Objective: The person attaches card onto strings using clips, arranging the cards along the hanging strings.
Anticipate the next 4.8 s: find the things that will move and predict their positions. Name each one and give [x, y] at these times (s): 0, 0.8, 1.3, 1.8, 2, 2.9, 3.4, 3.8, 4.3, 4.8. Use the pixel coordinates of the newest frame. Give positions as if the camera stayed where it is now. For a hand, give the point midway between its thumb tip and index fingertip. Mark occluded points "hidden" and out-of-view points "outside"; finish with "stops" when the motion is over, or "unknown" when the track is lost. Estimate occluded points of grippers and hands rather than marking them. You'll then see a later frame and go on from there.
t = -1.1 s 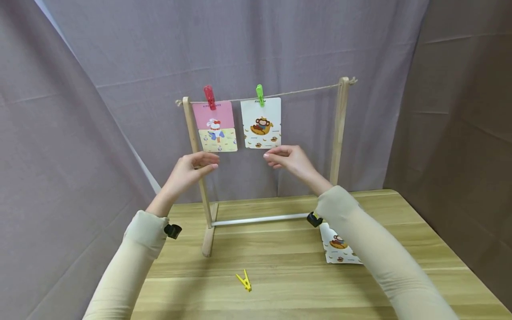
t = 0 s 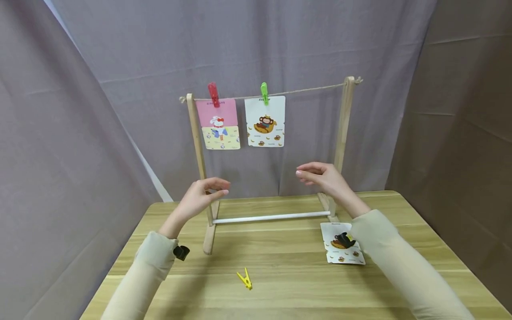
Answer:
left hand: [238, 188] [233, 201] [229, 207] [228, 216] [229, 220] [233, 238] [238, 248] [242, 254] [246, 258] [247, 261]
right hand: [305, 171] [328, 179] [339, 186] [344, 196] [345, 198] [356, 208] [360, 212] [360, 213] [361, 216] [364, 219]

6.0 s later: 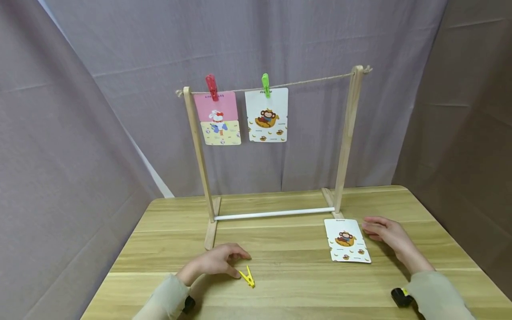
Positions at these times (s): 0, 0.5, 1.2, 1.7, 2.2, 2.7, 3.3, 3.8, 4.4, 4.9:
yellow clothespin: [249, 278] [249, 278] [249, 278] [249, 277] [249, 277] [249, 277] [249, 276] [248, 271] [247, 266] [246, 262]
left hand: [254, 265] [256, 266] [257, 271] [259, 273] [260, 275] [257, 274] [254, 272] [255, 268] [253, 264] [253, 259]

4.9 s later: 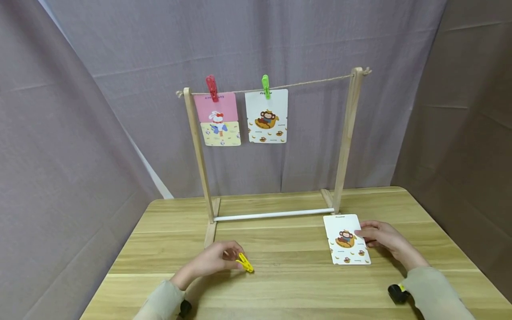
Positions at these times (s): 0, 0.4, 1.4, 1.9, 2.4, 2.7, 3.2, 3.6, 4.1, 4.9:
yellow clothespin: [246, 263] [244, 258] [233, 243] [230, 236] [231, 234] [233, 236] [235, 238] [237, 240] stops
white monkey card: [346, 239] [347, 238] [349, 232] [350, 229] [355, 219] [362, 209] [369, 187] [369, 173] [368, 155] [358, 132]
left hand: [252, 260] [250, 255] [241, 239] [238, 231] [240, 230] [241, 231] [243, 233] [245, 235] [245, 236] [249, 236]
right hand: [364, 229] [365, 227] [366, 221] [367, 218] [374, 210] [384, 201] [393, 180] [396, 166] [396, 148] [385, 125]

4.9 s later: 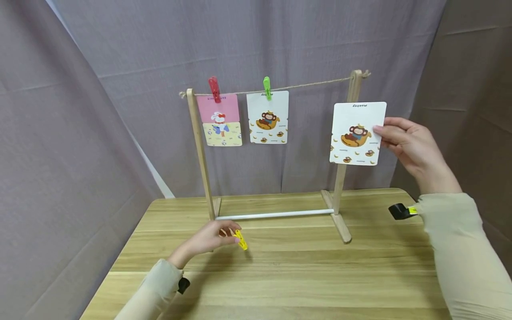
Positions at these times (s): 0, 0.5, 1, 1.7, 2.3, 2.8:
yellow clothespin: [241, 240] [245, 237] [248, 223] [256, 193] [267, 169] hidden
white monkey card: [357, 133] [344, 126] [337, 122] [332, 120] [328, 120] hidden
left hand: [249, 235] [254, 231] [256, 219] [265, 189] [274, 166] unknown
right hand: [384, 127] [371, 119] [364, 115] [359, 113] [355, 113] unknown

